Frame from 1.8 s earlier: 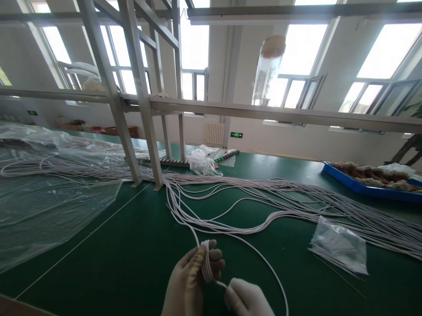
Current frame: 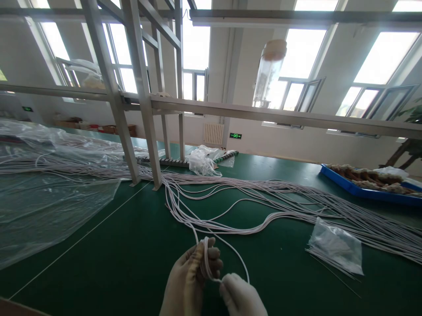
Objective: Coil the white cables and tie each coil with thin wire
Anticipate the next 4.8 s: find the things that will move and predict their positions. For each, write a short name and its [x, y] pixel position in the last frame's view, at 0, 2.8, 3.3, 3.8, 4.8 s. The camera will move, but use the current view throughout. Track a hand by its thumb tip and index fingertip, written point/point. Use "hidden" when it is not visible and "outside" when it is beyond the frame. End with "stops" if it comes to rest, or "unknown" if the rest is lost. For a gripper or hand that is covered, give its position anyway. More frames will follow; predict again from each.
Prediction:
white cable: [207, 259] [214, 275] [215, 265] [199, 252] [220, 263]
left hand: [204, 247]/[205, 245] [215, 251]/[225, 258] unknown
right hand: [225, 285]/[223, 293] [224, 241]/[232, 249] [216, 251]/[218, 259] [220, 281]/[217, 292] [218, 240]/[217, 247]

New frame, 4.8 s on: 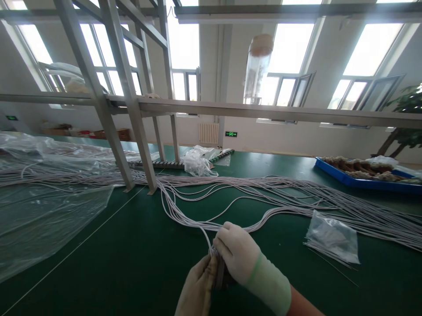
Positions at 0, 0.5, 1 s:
white cable: [218, 265] [219, 267] [199, 243]
left hand: [202, 262]/[207, 258] [217, 265]/[217, 261] [187, 233]/[197, 231]
right hand: [215, 242]/[214, 248] [220, 252]/[218, 254] [215, 292]/[208, 298]

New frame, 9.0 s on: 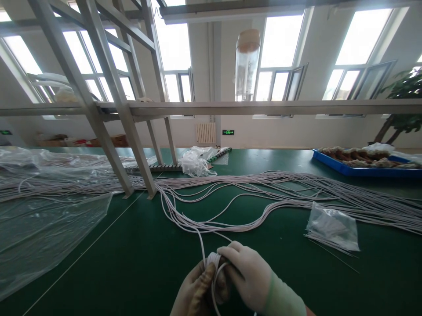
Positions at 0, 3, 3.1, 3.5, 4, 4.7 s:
white cable: [214, 269] [210, 273] [211, 274] [218, 275] [229, 281] [231, 288]
right hand: [229, 267]/[215, 255] [219, 291]/[215, 289] [228, 287]/[225, 290] [234, 278]/[227, 271] [242, 266]/[230, 265] [239, 271]/[228, 271]

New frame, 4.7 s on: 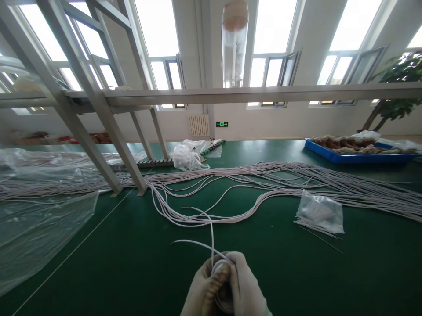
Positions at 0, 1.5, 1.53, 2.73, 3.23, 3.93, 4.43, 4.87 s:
white cable: [222, 279] [222, 279] [222, 281] [221, 268] [226, 274] [235, 285] stops
thin wire tie: hidden hidden hidden hidden hidden [264, 251] [245, 274] [231, 281]
left hand: [229, 260]/[229, 257] [220, 257]/[220, 259] [221, 257]/[222, 259] unknown
right hand: [230, 262]/[220, 263] [225, 272]/[224, 283] [224, 273]/[224, 283] [226, 267]/[229, 277] [310, 232]/[310, 230] [275, 265]/[268, 263] [251, 275]/[243, 279] [243, 280]/[232, 274]

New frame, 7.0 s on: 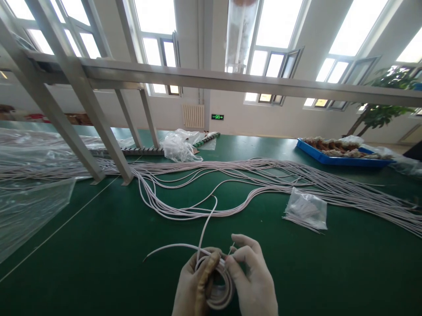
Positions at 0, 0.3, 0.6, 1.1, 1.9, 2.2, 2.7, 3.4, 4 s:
thin wire tie: [230, 251] [224, 257] [223, 254] [222, 259] [223, 261] [223, 263] [221, 266] [228, 272] [224, 258]
left hand: [217, 252]/[218, 254] [218, 253]/[217, 254] [221, 252]/[219, 253] [221, 262]/[218, 256] [214, 259]/[215, 259] [214, 261]/[216, 258] [212, 260]/[219, 255] [233, 282]/[225, 256] [227, 268]/[218, 249]
right hand: [229, 256]/[230, 268] [228, 258]/[226, 267] [227, 253]/[224, 263] [226, 248]/[227, 260] [230, 264]/[227, 263] [229, 266]/[226, 268] [224, 266]/[226, 265] [232, 278]/[237, 283] [232, 257]/[228, 251]

